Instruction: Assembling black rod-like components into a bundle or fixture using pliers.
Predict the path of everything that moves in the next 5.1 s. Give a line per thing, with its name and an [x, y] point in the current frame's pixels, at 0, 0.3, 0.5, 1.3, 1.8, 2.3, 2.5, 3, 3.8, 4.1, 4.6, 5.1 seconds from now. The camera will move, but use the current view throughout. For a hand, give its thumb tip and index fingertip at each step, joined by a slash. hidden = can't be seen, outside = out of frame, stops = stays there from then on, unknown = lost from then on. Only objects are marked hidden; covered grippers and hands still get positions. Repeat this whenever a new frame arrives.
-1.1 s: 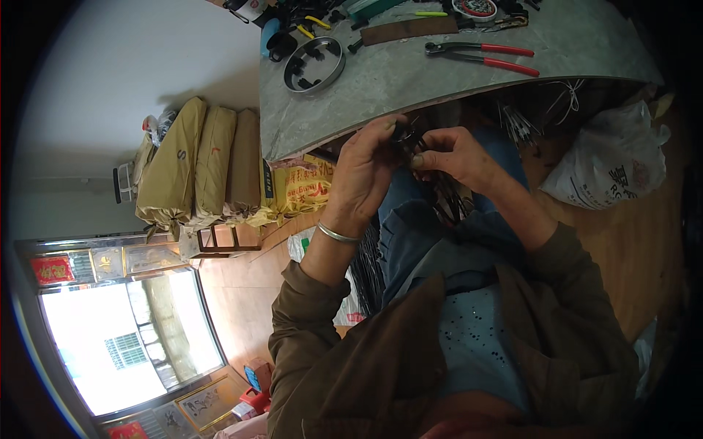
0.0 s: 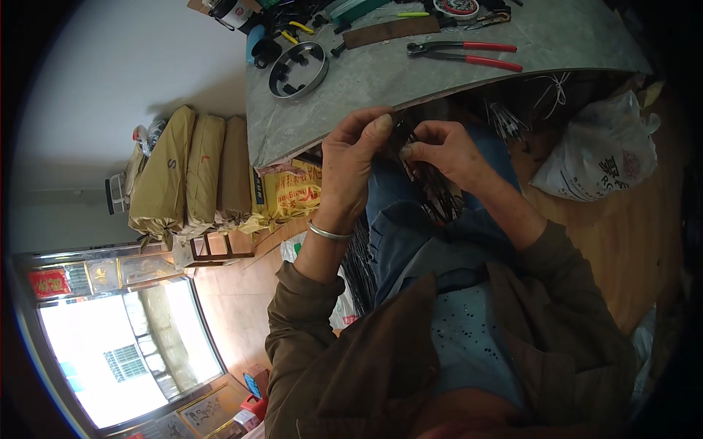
bundle of black umbrella ribs: [426, 176] [422, 171] [426, 171] [438, 181] [429, 177] [421, 178] [428, 177] [425, 183] [402, 192] [408, 192] [414, 189] [410, 199]
left hand: [390, 127]/[385, 114] [390, 128]/[385, 110] [395, 129]/[391, 112] [397, 138]/[421, 118] [405, 117]/[396, 112] [395, 133]/[384, 123] [403, 137]/[394, 124] [406, 149]/[408, 142] [354, 142]/[388, 152] [353, 147]/[390, 158] [358, 140]/[398, 154] [350, 138]/[395, 153]
right hand: [405, 151]/[408, 150] [412, 136]/[413, 145] [412, 139]/[413, 147] [416, 151]/[428, 157] [407, 134]/[422, 143] [408, 143]/[420, 149] [410, 141]/[418, 150] [408, 165]/[426, 177] [389, 139]/[394, 143] [391, 130]/[398, 149] [423, 98]/[433, 123] [465, 54]/[470, 43]

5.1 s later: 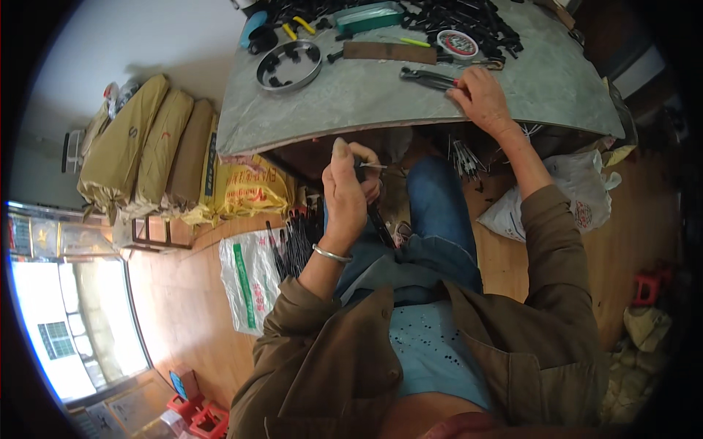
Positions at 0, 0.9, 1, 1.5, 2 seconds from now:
red-handled pliers: [448, 83] [437, 152] [438, 156] [425, 181] [437, 199]
left hand: [335, 142]/[373, 167] [334, 136]/[367, 153] [334, 137]/[368, 154] [345, 140]/[374, 150] [352, 143]/[388, 161]
right hand: [454, 91]/[462, 83] [462, 159]/[460, 146] [459, 166]/[458, 153] [443, 200]/[431, 185] [450, 202]/[447, 210]

